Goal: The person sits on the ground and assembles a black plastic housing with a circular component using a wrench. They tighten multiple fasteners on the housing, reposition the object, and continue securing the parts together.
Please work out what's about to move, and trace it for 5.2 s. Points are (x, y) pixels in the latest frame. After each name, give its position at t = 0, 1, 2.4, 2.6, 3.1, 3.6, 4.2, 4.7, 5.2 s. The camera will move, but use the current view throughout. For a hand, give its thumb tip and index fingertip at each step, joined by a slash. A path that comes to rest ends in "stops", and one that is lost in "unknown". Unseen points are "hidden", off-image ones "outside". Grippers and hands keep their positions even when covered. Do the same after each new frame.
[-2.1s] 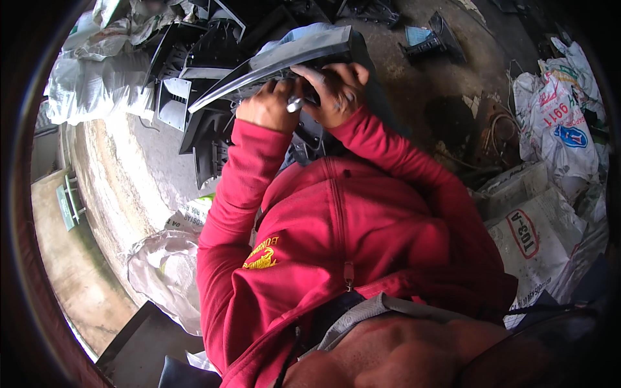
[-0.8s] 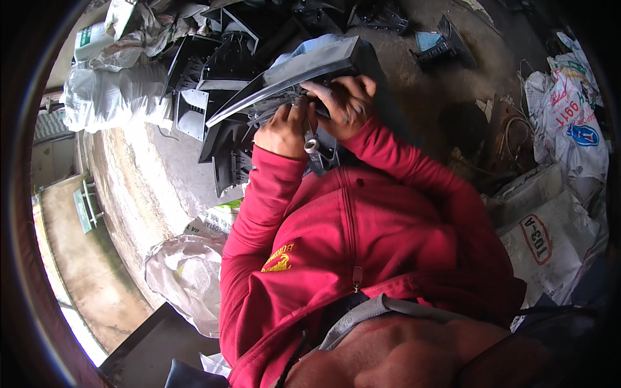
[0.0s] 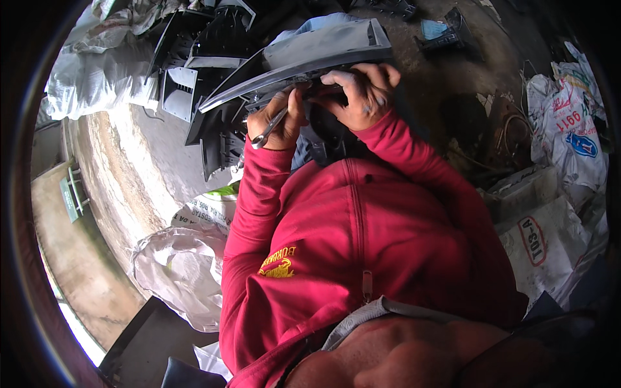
black plastic horn housing: (301, 74) hidden (144, 26) (161, 41) (156, 35) stops
metal socket wrench: (274, 123) outside (171, 22) hidden hidden hidden hidden hidden hidden
blue denim cloth: (320, 23) (320, 23) (320, 23) (320, 23) (320, 23) (316, 42) (319, 44) (288, 54) (323, 51)
left hand: (296, 93)/(301, 88) outside (181, 28)/(181, 25) (204, 47)/(191, 47) (277, 103)/(274, 109) (314, 74)/(307, 67) (278, 71)/(278, 62) (221, 96)/(230, 95) (308, 60)/(298, 70)
right hand: (316, 96)/(326, 78) outside (340, 86)/(331, 57) (340, 83)/(330, 52) (336, 77)/(328, 49) (289, 83)/(270, 65) (291, 95)/(280, 81) (303, 86)/(280, 74) (304, 94)/(295, 71)

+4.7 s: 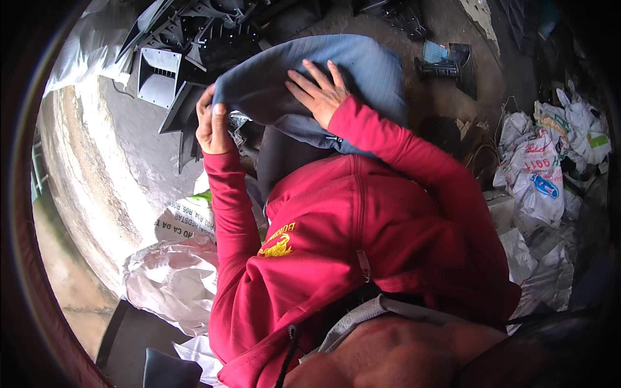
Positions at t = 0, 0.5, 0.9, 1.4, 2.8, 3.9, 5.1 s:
blue denim cloth: (320, 82) (348, 76) (345, 76) (347, 76) (340, 78) (343, 74) (340, 80)
left hand: (228, 106)/(236, 104) (324, 78)/(309, 84) (299, 98)/(293, 105) (329, 108)/(323, 99) (287, 86)/(281, 84) (317, 103)/(311, 99) (281, 82)/(274, 79)
right hand: (309, 101)/(289, 84) (306, 106)/(301, 79) (301, 113)/(299, 97) (297, 115)/(297, 94) (308, 103)/(292, 87) (304, 108)/(298, 92) (313, 103)/(291, 85)

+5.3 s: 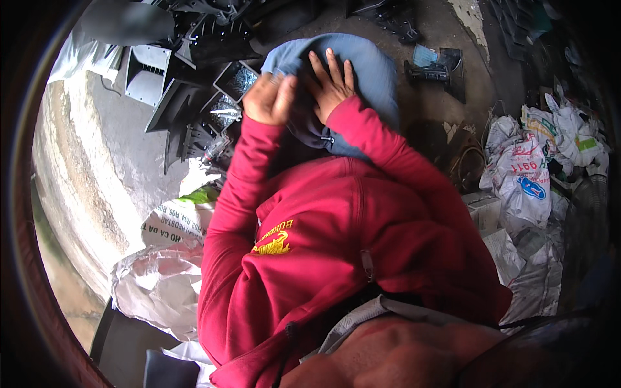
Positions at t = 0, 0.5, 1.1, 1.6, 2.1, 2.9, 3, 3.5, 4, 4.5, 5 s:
blue denim cloth: (338, 80) (337, 95) (349, 86) (356, 100) (368, 36) (366, 98) (371, 95) (404, 112) (405, 102) (390, 97) (423, 100)
left hand: (299, 83)/(293, 79) (266, 47)/(278, 49) (356, 63)/(359, 49) (397, 36)/(391, 38) outside (318, 68)/(334, 70) (342, 114)/(340, 110) (321, 141)/(319, 141) (364, 159)/(362, 155) (237, 82)/(232, 82) (289, 130)/(281, 110)
right hand: (314, 99)/(298, 74) (348, 73)/(323, 53) (355, 51)/(343, 9) (460, 42)/outside (368, 41)/(371, 21) (384, 26)/(385, 10) (396, 33)/(397, 16) (450, 87)/(452, 74) (433, 98)/(426, 95) (377, 125)/(402, 92) (420, 105)/(432, 96)

